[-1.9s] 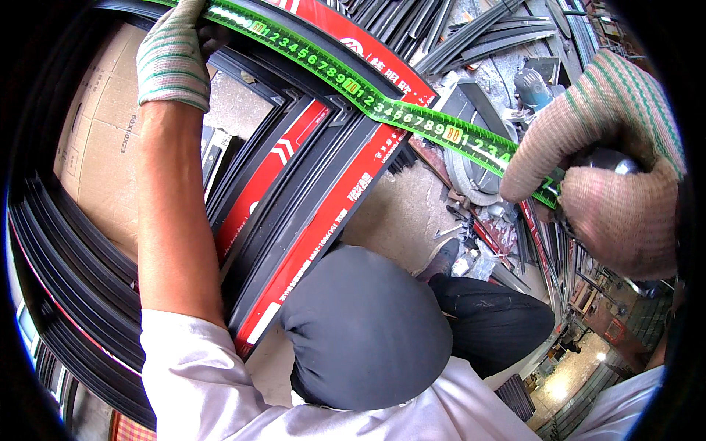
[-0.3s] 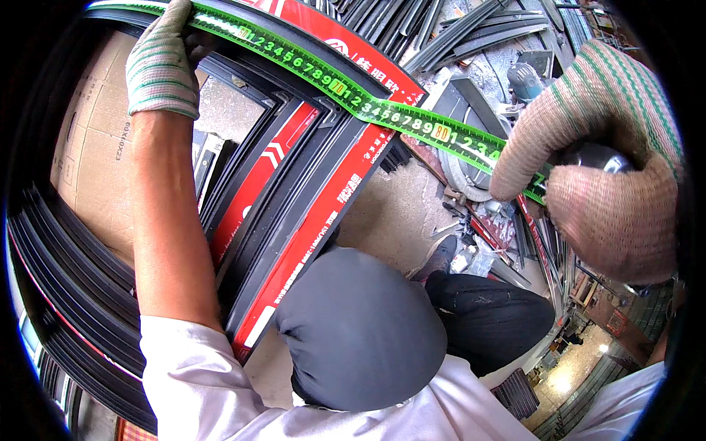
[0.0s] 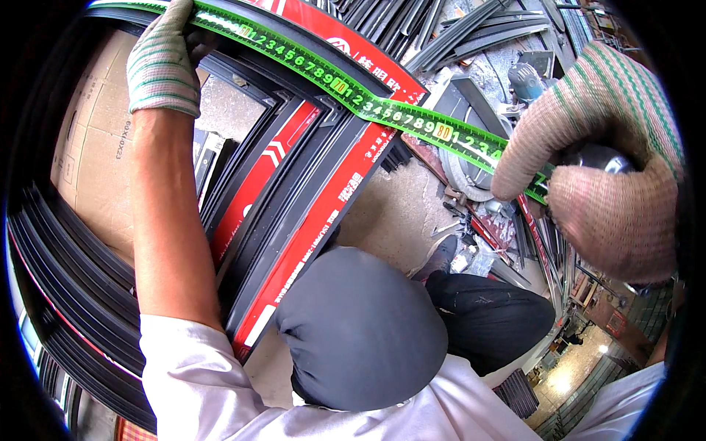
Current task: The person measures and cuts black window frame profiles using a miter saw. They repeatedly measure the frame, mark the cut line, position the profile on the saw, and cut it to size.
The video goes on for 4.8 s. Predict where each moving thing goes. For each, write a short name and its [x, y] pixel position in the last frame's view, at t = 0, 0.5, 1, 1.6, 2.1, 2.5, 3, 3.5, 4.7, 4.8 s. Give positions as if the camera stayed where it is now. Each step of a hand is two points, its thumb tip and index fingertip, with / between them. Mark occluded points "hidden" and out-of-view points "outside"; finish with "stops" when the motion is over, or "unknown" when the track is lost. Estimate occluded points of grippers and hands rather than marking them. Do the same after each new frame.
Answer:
tape measure with green blade: [593, 161] [593, 160] [593, 161] [588, 158] [564, 194] [543, 222] [547, 283] [538, 308] [519, 295] [523, 298]
left hand: outside [175, 10]/[185, 11] [180, 7]/[192, 10] [176, 9]/[188, 11] [190, 3]/[204, 6] [159, 4]/[171, 10] outside outside [577, 56]/[562, 58] [580, 63]/[565, 62]

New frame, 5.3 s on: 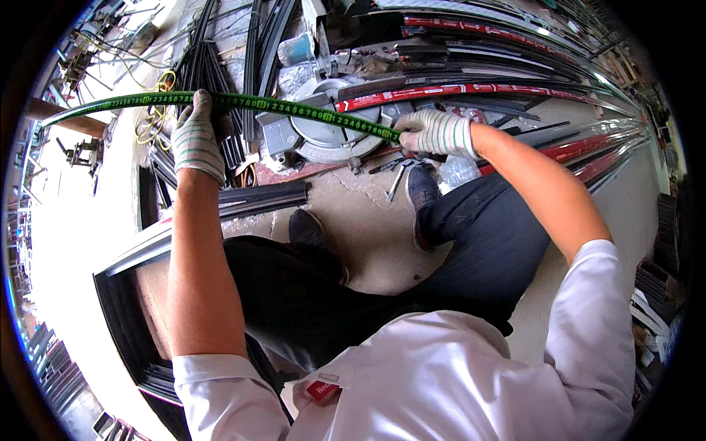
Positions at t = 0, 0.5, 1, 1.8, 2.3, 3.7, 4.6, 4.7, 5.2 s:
tape measure with green blade: [406, 136] [396, 120] [398, 169] [392, 176] stops
long black profile with red film: [491, 89] [491, 89] [491, 89] [491, 89] [491, 89] [471, 104] [437, 100] [390, 96] [417, 98]
left hand: [202, 91]/[207, 100] [259, 129]/[259, 145] [273, 145]/[269, 159] [278, 162]/[274, 170] [264, 159]/[267, 165] [264, 152]/[273, 159] [296, 133]/[327, 130] stops
right hand: [400, 142]/[392, 138] [396, 139]/[394, 141] [394, 176]/[392, 174] [387, 187]/[389, 182] [397, 128]/[400, 128] [435, 111]/[437, 115] [436, 102]/[432, 117] [430, 115]/[439, 133] [396, 134]/[377, 103]

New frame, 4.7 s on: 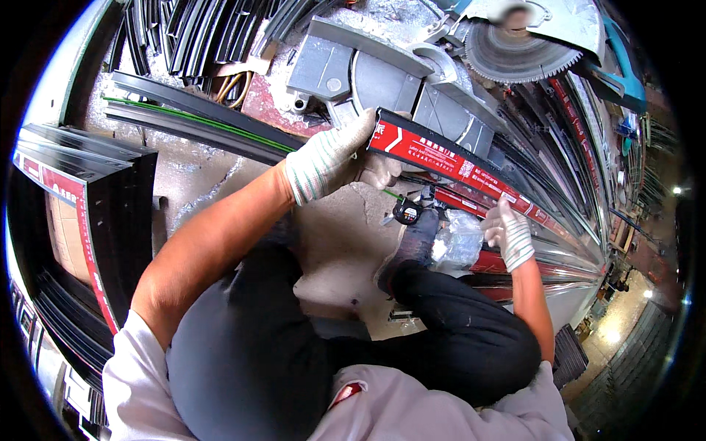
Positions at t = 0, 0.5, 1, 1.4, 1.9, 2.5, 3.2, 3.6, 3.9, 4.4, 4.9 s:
long black profile with red film: [524, 205] [518, 199] [511, 194] [510, 195] [517, 189] [508, 171] [494, 153] [452, 140] [439, 125] [422, 103] [405, 88]
left hand: [369, 107]/[407, 133] [370, 107]/[404, 139] [368, 112]/[397, 135] [372, 113]/[398, 140] [400, 133]/[398, 150] [321, 77]/[326, 97] [241, 49]/[254, 67] [304, 77]/[314, 105] [360, 92]/[358, 104] [290, 51]/[293, 61] [254, 36]/[256, 51]
right hand: [501, 199]/[490, 215] [463, 195]/[483, 151] [462, 195]/[481, 151] [462, 194]/[480, 151] [461, 190]/[474, 149] [502, 189]/[511, 162] [507, 184]/[511, 161] [489, 169]/[493, 145] [458, 150]/[463, 127] [492, 163]/[498, 141] [470, 149]/[479, 123]

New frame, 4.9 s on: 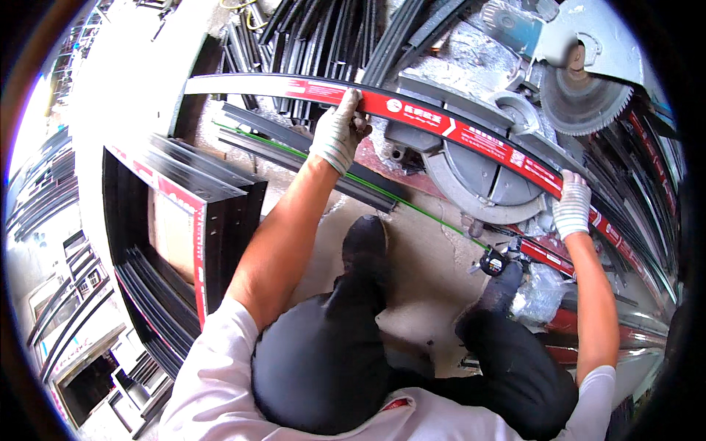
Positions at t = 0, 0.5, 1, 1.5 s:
long black profile with red film: [485, 143] [503, 153] [515, 160] [513, 160]
left hand: [349, 89]/[353, 103] [344, 90]/[346, 99] [338, 91]/[339, 101] [343, 105]/[348, 113]
right hand: [556, 199]/[564, 171] [548, 197]/[559, 168] [493, 271]/[505, 244] [478, 270]/[488, 240]

